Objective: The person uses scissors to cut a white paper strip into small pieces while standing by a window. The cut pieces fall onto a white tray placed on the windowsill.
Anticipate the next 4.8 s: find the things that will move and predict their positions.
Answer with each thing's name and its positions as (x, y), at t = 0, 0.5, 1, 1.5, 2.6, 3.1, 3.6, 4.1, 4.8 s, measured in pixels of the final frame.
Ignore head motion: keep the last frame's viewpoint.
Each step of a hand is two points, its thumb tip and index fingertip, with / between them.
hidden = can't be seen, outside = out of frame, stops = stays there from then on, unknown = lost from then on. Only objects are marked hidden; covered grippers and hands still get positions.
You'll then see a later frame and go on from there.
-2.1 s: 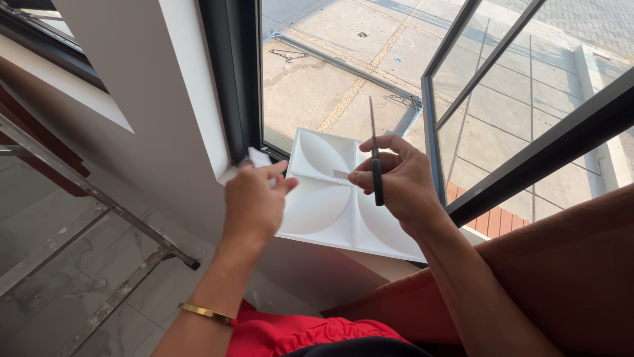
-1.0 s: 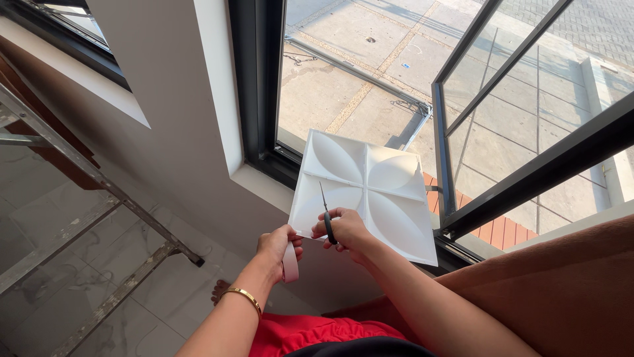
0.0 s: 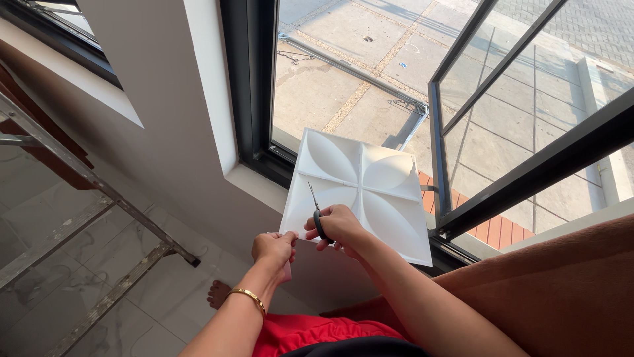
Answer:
black-handled scissors: (317, 212) (316, 213) (317, 214) (318, 214) (312, 217) (321, 222) (337, 209) (374, 201) (336, 183)
roll of white tape: (286, 270) (289, 271) (287, 269) (288, 268) (289, 273) (285, 273) (246, 222) (244, 208) (239, 179)
white petal-embossed square tray: (359, 187) (359, 189) (360, 190) (361, 190) (360, 191) (359, 191) (343, 186) (336, 184) (342, 189)
left hand: (296, 232)/(293, 243) (295, 233)/(293, 245) (295, 232)/(293, 238) (292, 228)/(294, 237) (300, 233)/(299, 243) (295, 232)/(294, 244) (266, 219)/(266, 228) (251, 212)/(255, 229) (246, 181)/(235, 170)
right hand: (309, 225)/(311, 228) (307, 224)/(310, 229) (309, 235)/(324, 223) (311, 234)/(333, 215) (305, 237)/(333, 216) (308, 242)/(340, 215) (325, 224)/(352, 199) (359, 209)/(386, 194) (316, 195)/(322, 182)

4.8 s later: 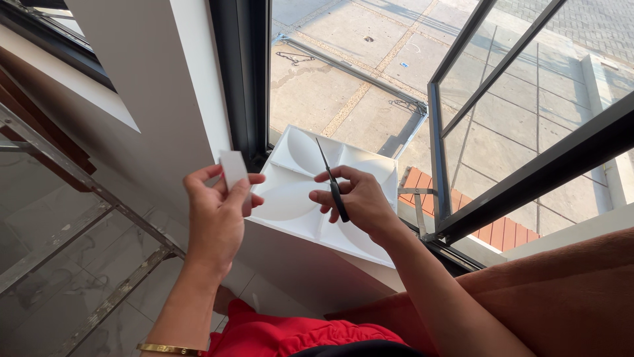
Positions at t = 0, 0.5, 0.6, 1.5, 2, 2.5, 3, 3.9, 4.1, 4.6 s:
black-handled scissors: (332, 181) (362, 147) (373, 150) (375, 151) (372, 159) (362, 158) (357, 157) (362, 175) (367, 132) (331, 147)
roll of white tape: (235, 178) (301, 149) (307, 144) (326, 152) (321, 160) (313, 156) (261, 104) (246, 101) (249, 115) (252, 157)
small white tape piece: hidden hidden hidden hidden (335, 129) (332, 127) (331, 131) (302, 131) (301, 144) (302, 172)
left hand: (241, 180)/(231, 170) (311, 154)/(298, 120) (315, 150)/(305, 114) (334, 161)/(319, 121) (329, 167)/(309, 124) (320, 156)/(309, 119) (307, 123)/(307, 121) (290, 121)/(291, 129) (291, 134)/(289, 142) (292, 171)/(288, 170)
right hand: (312, 194)/(318, 181) (338, 169)/(347, 153) (351, 174)/(360, 155) (360, 180)/(370, 166) (357, 191)/(372, 175) (340, 201)/(364, 156) (339, 216)/(362, 154) (326, 199)/(342, 158) (332, 153)/(350, 118) (315, 174)/(318, 144)

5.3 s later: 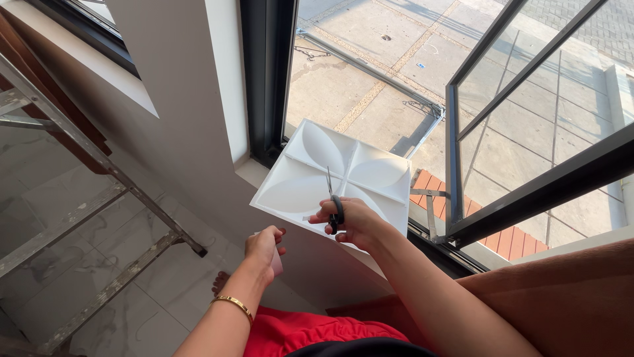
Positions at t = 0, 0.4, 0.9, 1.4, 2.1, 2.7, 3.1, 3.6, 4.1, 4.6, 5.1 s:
black-handled scissors: (333, 200) (316, 201) (321, 202) (321, 201) (321, 202) (316, 201) (319, 201) (320, 204) (332, 204) (327, 204) (320, 210)
roll of white tape: (276, 261) (280, 256) (281, 253) (282, 251) (280, 250) (257, 230) (258, 229) (261, 236) (266, 224) (264, 221) (252, 224)
small white tape piece: (307, 218) (290, 218) (293, 220) (294, 219) (297, 222) hidden hidden hidden hidden hidden hidden
left hand: (279, 233)/(283, 232) (281, 228)/(287, 223) (285, 226)/(290, 223) (288, 215)/(289, 222) (293, 218)/(287, 226) (290, 222)/(287, 232) (291, 220)/(289, 230) (295, 222)/(295, 233) (292, 219)/(289, 229) stops
right hand: (322, 207)/(322, 208) (303, 209)/(307, 207) (308, 207)/(310, 212) (310, 209)/(310, 212) (310, 211)/(309, 215) (301, 207)/(306, 211) (304, 204)/(309, 209) (305, 207)/(311, 214) (317, 210)/(331, 205) (313, 218)/(337, 196) (305, 221)/(333, 195)

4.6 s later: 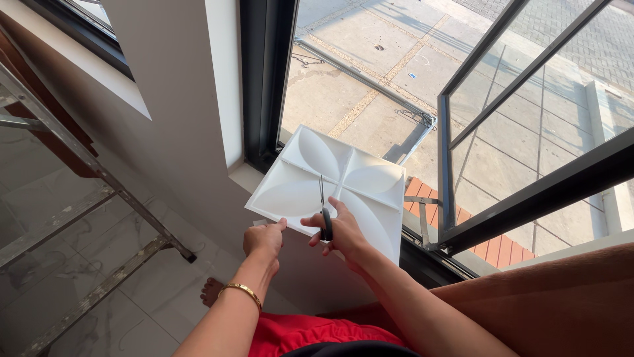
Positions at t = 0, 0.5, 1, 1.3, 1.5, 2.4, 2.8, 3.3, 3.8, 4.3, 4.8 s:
black-handled scissors: (324, 209) (316, 214) (350, 190) (328, 184) (335, 167) (395, 102) (407, 99) (435, 89) (401, 143) (402, 146) (399, 155)
roll of white tape: (260, 225) (247, 228) (233, 232) (253, 183) (281, 164) (343, 154) (350, 151) (351, 141) (352, 136) (357, 140) (355, 146)
left hand: (285, 219)/(282, 233) (286, 223)/(279, 227) (247, 232)/(211, 229) (269, 194)/(240, 166) (300, 175)/(273, 134) (358, 173)/(339, 122) (366, 164)/(346, 131) (366, 156)/(345, 122) (368, 149)/(347, 111) (372, 156)/(352, 118) (370, 160)/(347, 125)
right hand: (309, 222)/(334, 201) (302, 225)/(329, 200) (331, 194)/(345, 185) (312, 204)/(324, 182) (319, 198)/(336, 165) (363, 134)/(381, 89) (371, 120)/(396, 78) (388, 111)/(414, 66) (381, 168)/(386, 154) (385, 173)/(393, 160) (382, 183)/(390, 172)

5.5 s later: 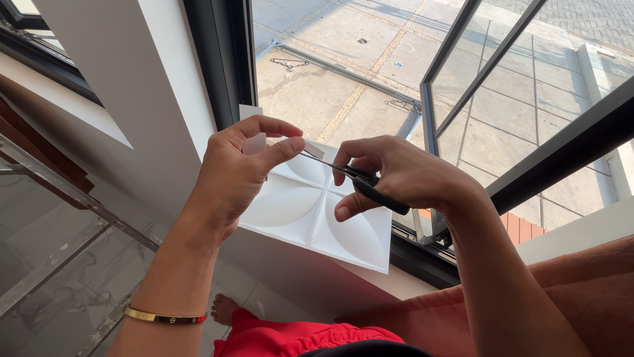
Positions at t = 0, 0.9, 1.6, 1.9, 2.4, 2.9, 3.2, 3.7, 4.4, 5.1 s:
black-handled scissors: (352, 176) (359, 131) (323, 156) (351, 172) (321, 212) (316, 216) (319, 216) (319, 217) (315, 219) (311, 217)
roll of white tape: (252, 126) (246, 141) (242, 175) (197, 211) (282, 269) (288, 266) (286, 267) (287, 270) (289, 274) (267, 246)
small white tape piece: (313, 150) (299, 153) (297, 184) (318, 188) (294, 230) (294, 237) (294, 237) (296, 240) (297, 241) hidden
left hand: (302, 146)/(297, 144) (288, 151)/(288, 154) (287, 182)/(285, 183) (235, 209)/(233, 206) (282, 240)/(285, 240) (287, 238)/(291, 239) (287, 237)/(290, 238) (293, 234)/(292, 239) (293, 237)/(291, 244) (292, 238)/(294, 246)
right hand: (337, 220)/(346, 185) (327, 152)/(340, 121) (306, 182)/(312, 152) (329, 190)/(337, 170) (307, 224)/(311, 215) (306, 228)/(309, 220) (308, 228)/(311, 220) (308, 229)/(312, 223) (304, 232)/(310, 229) (296, 226)/(307, 231)

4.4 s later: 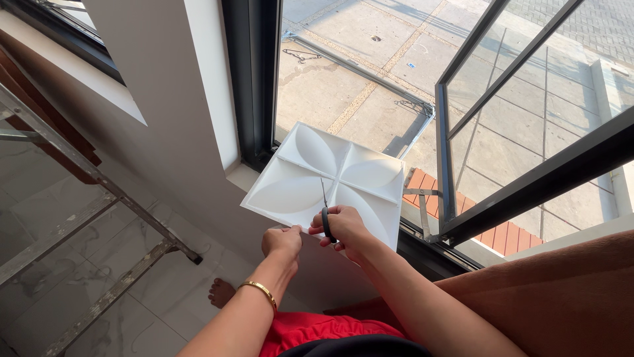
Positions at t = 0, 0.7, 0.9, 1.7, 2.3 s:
black-handled scissors: (325, 211) (321, 208) (327, 204) (321, 215) (398, 236)
roll of white tape: (293, 264) (274, 234) (274, 232) (266, 229) hidden
left hand: (300, 227)/(297, 234) (299, 228)/(301, 237) (297, 226)/(296, 234) (286, 222)/(288, 231) (283, 223)/(277, 229)
right hand: (314, 223)/(319, 221) (307, 216)/(316, 222) (311, 208)/(337, 202) (306, 219)/(326, 203) (379, 232)/(392, 237)

